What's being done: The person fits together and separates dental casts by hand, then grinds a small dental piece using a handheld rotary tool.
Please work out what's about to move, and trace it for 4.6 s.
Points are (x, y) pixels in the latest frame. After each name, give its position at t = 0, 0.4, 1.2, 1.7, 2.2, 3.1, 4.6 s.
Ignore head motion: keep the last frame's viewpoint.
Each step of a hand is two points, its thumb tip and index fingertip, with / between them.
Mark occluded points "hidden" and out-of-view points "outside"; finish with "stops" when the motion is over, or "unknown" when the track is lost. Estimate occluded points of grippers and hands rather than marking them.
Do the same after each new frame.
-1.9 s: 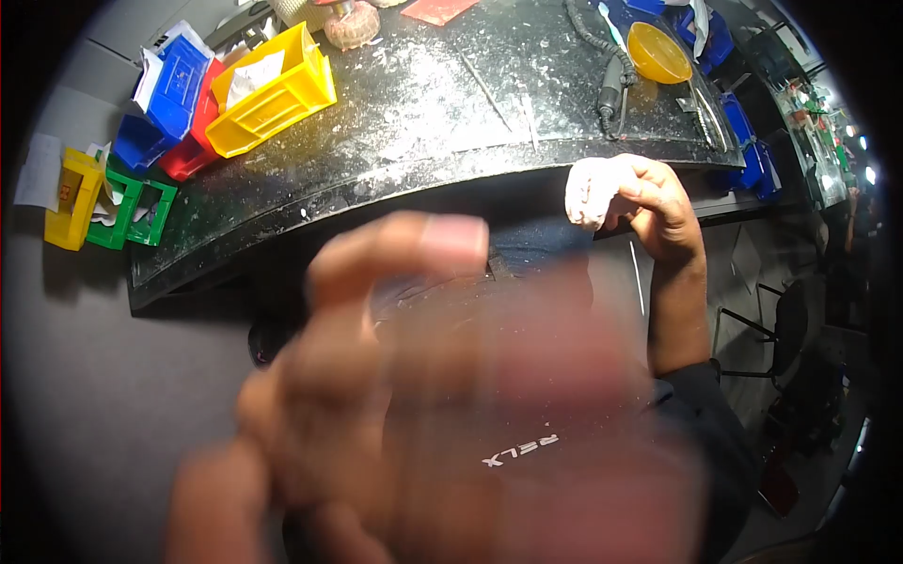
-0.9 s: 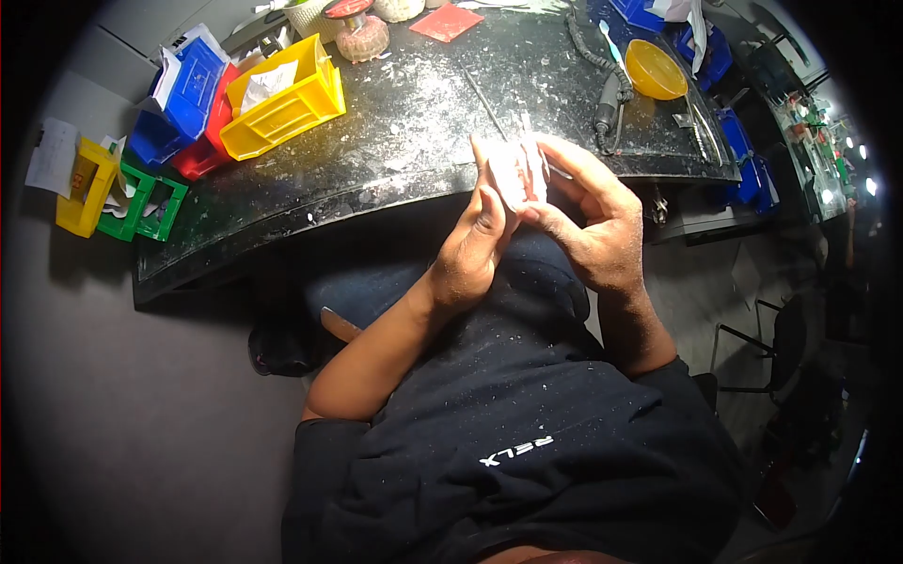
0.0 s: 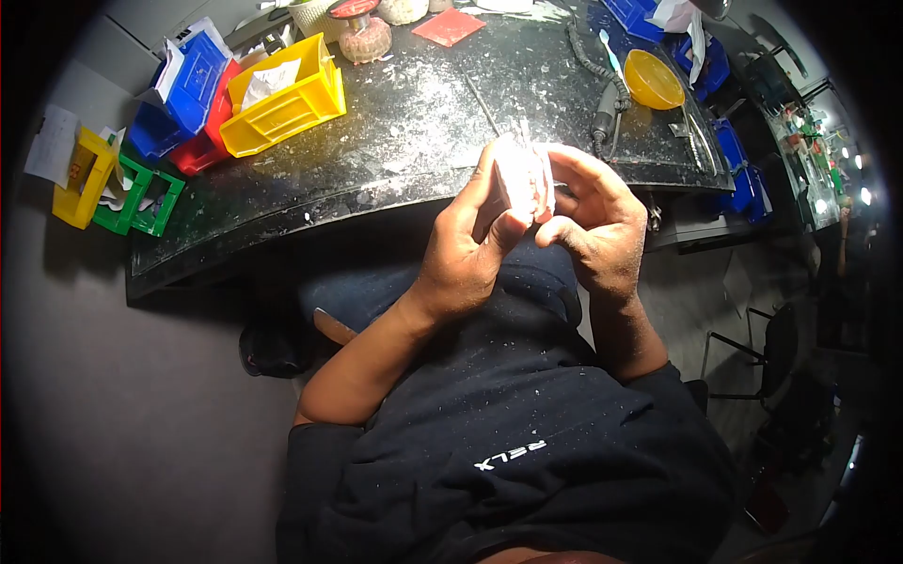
white plaster dental cast: (514, 178) (513, 183) (475, 222) (481, 247) (483, 242) (486, 244) (510, 242)
dental cast with pink wax: (542, 183) (541, 189) (468, 253) (485, 273) (492, 270) (486, 268) (509, 277)
left hand: (522, 219)/(502, 142) (527, 229)/(513, 152) (498, 259)/(483, 194) (481, 288)/(485, 221) (449, 269)/(481, 195) (460, 265)/(442, 200) (479, 267)/(495, 223)
right hand: (531, 226)/(551, 146) (528, 238)/(553, 150) (494, 259)/(511, 230) (504, 280)/(515, 223) (526, 284)/(524, 222) (534, 290)/(542, 247) (530, 267)/(527, 219)

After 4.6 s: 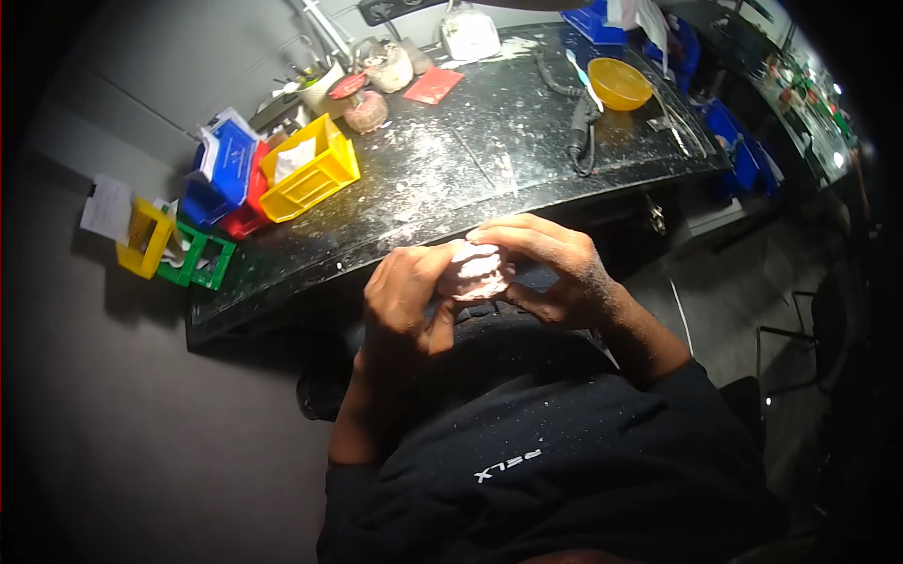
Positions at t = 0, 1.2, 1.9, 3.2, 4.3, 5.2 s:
white plaster dental cast: (477, 258) (485, 256) (477, 243) (451, 254) (467, 243) (498, 282)
dental cast with pink wax: (481, 286) (488, 283) (495, 226) (476, 250) (470, 269) (506, 303)
left hand: (460, 283)/(457, 244) (471, 279)/(466, 241) (495, 265)/(445, 214) (462, 272)/(454, 223) (432, 244)/(485, 230) (500, 314)/(488, 256)
right hand: (504, 278)/(482, 236) (514, 273)/(494, 233) (505, 261)/(513, 213) (483, 286)/(484, 239) (476, 286)/(469, 230) (501, 316)/(480, 264)

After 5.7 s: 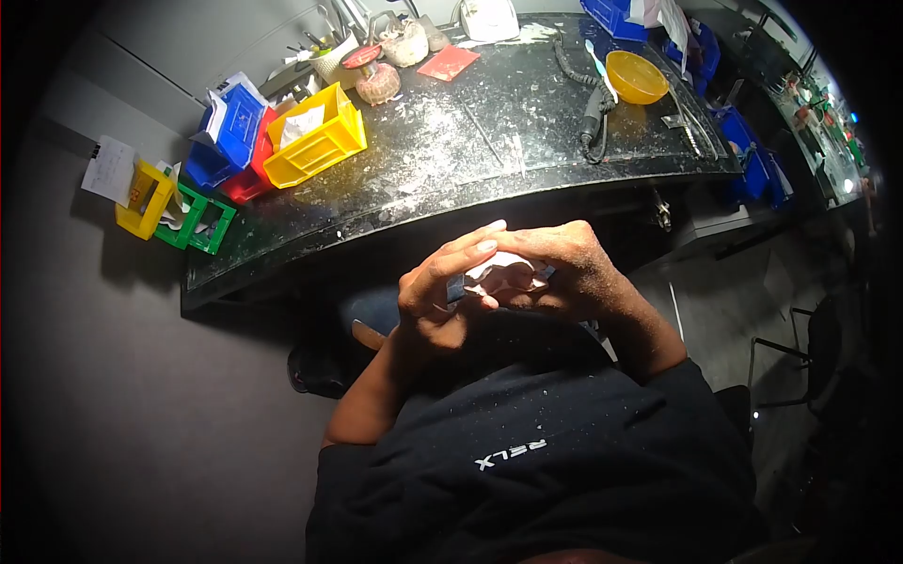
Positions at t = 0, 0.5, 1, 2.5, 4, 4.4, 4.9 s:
white plaster dental cast: (499, 266) (503, 270) (499, 270) (491, 291) (477, 271) stops
dental cast with pink wax: (508, 289) (514, 294) (507, 292) (498, 312) (484, 298) (474, 300) (483, 299)
left hand: (500, 292)/(493, 244) (500, 295)/(495, 247) (502, 309)/(495, 248) (496, 298)/(485, 266) (498, 292)/(469, 250) stops
right hand: (502, 298)/(484, 238) (505, 299)/(483, 241) (501, 305)/(478, 237) (504, 332)/(473, 250) (502, 304)/(480, 241) (495, 306)/(501, 257) (499, 301)/(490, 246)

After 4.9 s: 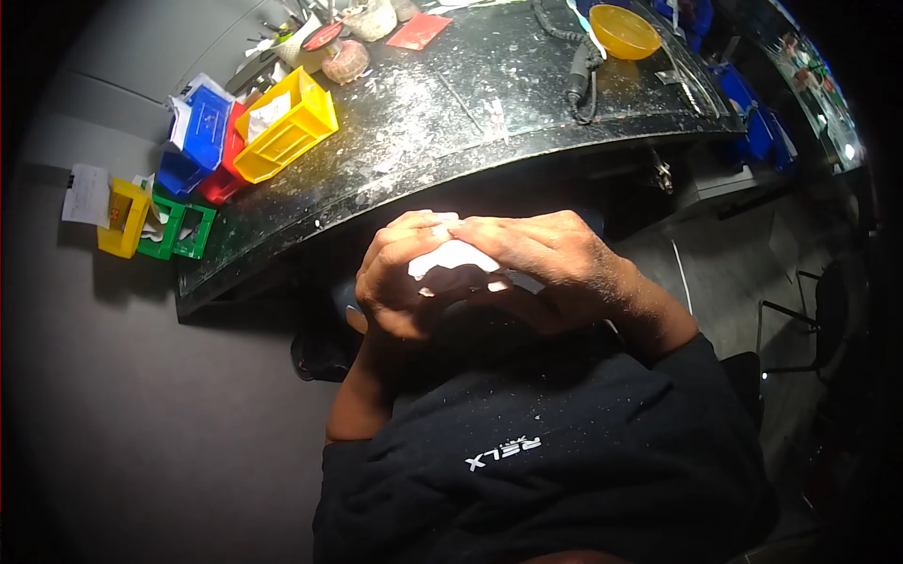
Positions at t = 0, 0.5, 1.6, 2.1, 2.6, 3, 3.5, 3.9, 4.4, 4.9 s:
white plaster dental cast: (453, 259) (491, 250) (418, 55) (460, 63) stops
dental cast with pink wax: (463, 288) (497, 283) (408, 75) (343, 64) (347, 71) (360, 94) (374, 108) (389, 103) (393, 115) (393, 115)
small white dental piece: hidden hidden hidden hidden hidden hidden (385, 71) (405, 53) (396, 68) (380, 69)
handheld rotary tool: (580, 73) (580, 73) (580, 73) (580, 73) (580, 73) (580, 73) (580, 73) (580, 73) (580, 73) (581, 41)
left hand: (479, 281)/(444, 231) (461, 283)/(449, 243) (404, 76)/(403, 40) (336, 62)/(342, 32) (353, 71)/(356, 38) (358, 87)/(374, 59) (382, 66)/(392, 71) (392, 70)/(401, 70) (393, 71)/(392, 65) (380, 66)/(385, 63)
right hand: (482, 287)/(463, 229) (502, 272)/(456, 219) (431, 59)/(433, 64) (456, 39)/(468, 40) (384, 135)/(387, 131) (390, 80)/(385, 71) (394, 69)/(386, 58) (406, 55)/(406, 44) (401, 74)/(407, 59) (544, 55)/(577, 40)

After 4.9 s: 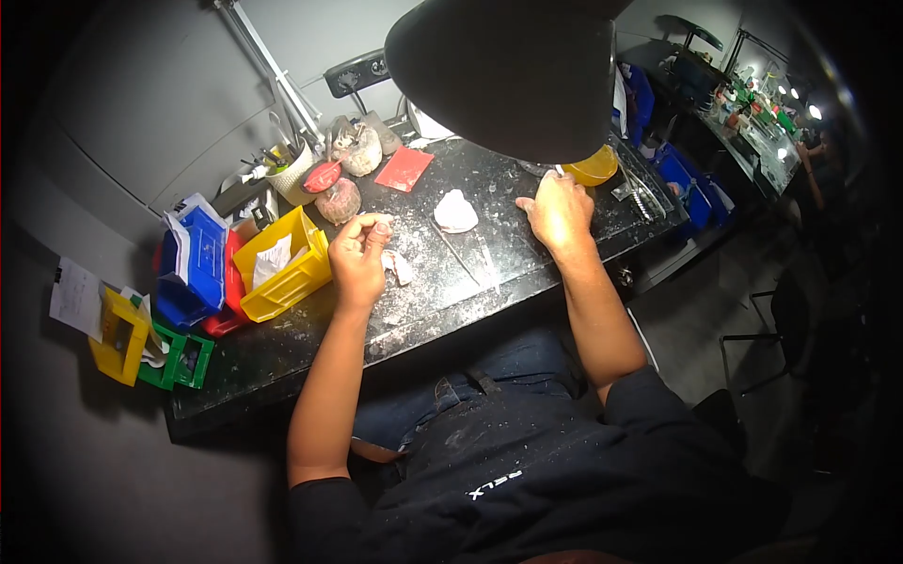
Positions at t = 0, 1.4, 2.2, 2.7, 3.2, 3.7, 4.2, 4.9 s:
small white dental piece: (384, 221) (402, 191) stops
handheld rotary tool: (553, 180) (418, 181) (411, 199) (413, 200) (425, 183) (418, 186) (410, 196) (413, 198)
left hand: (384, 219)/(388, 215) (396, 190)/(396, 177) (400, 203)/(398, 188) (400, 204)/(398, 189) (399, 201)/(404, 186) (398, 203)/(393, 189) (394, 201)/(390, 193) (394, 202)/(392, 198)
right hand: (522, 197)/(549, 180) (396, 212)/(429, 194) (394, 223)/(420, 208) (397, 220)/(423, 207) (411, 201)/(432, 192) (400, 209)/(437, 200) (395, 205)/(431, 212) (398, 205)/(434, 212)

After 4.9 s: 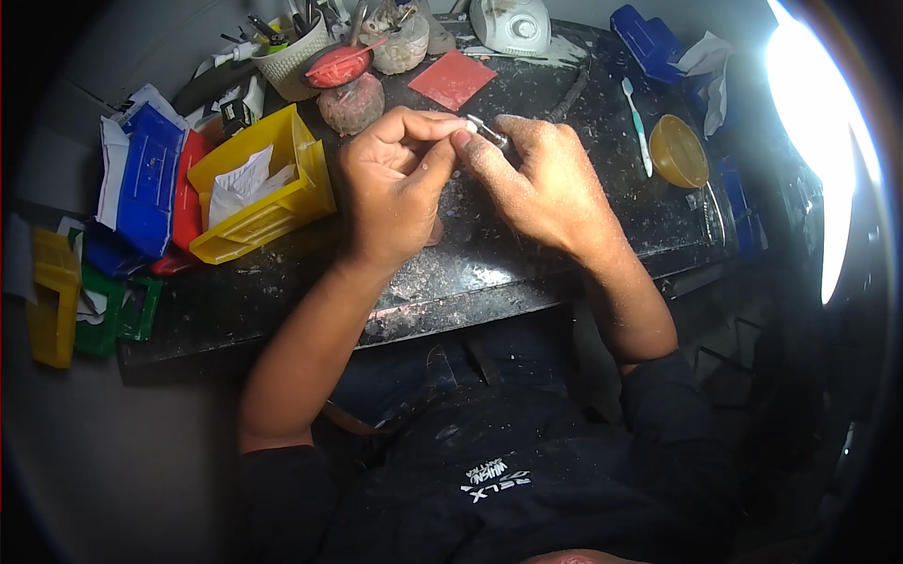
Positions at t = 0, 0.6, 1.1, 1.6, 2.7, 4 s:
handheld rotary tool: (499, 141) (501, 142) (525, 137) (510, 146) (502, 148) (494, 142)
right hand: (464, 140)/(505, 160) (460, 141)/(504, 159) (471, 145)/(512, 165) (451, 157)/(512, 170) (450, 152)/(499, 165) (450, 141)/(488, 158)

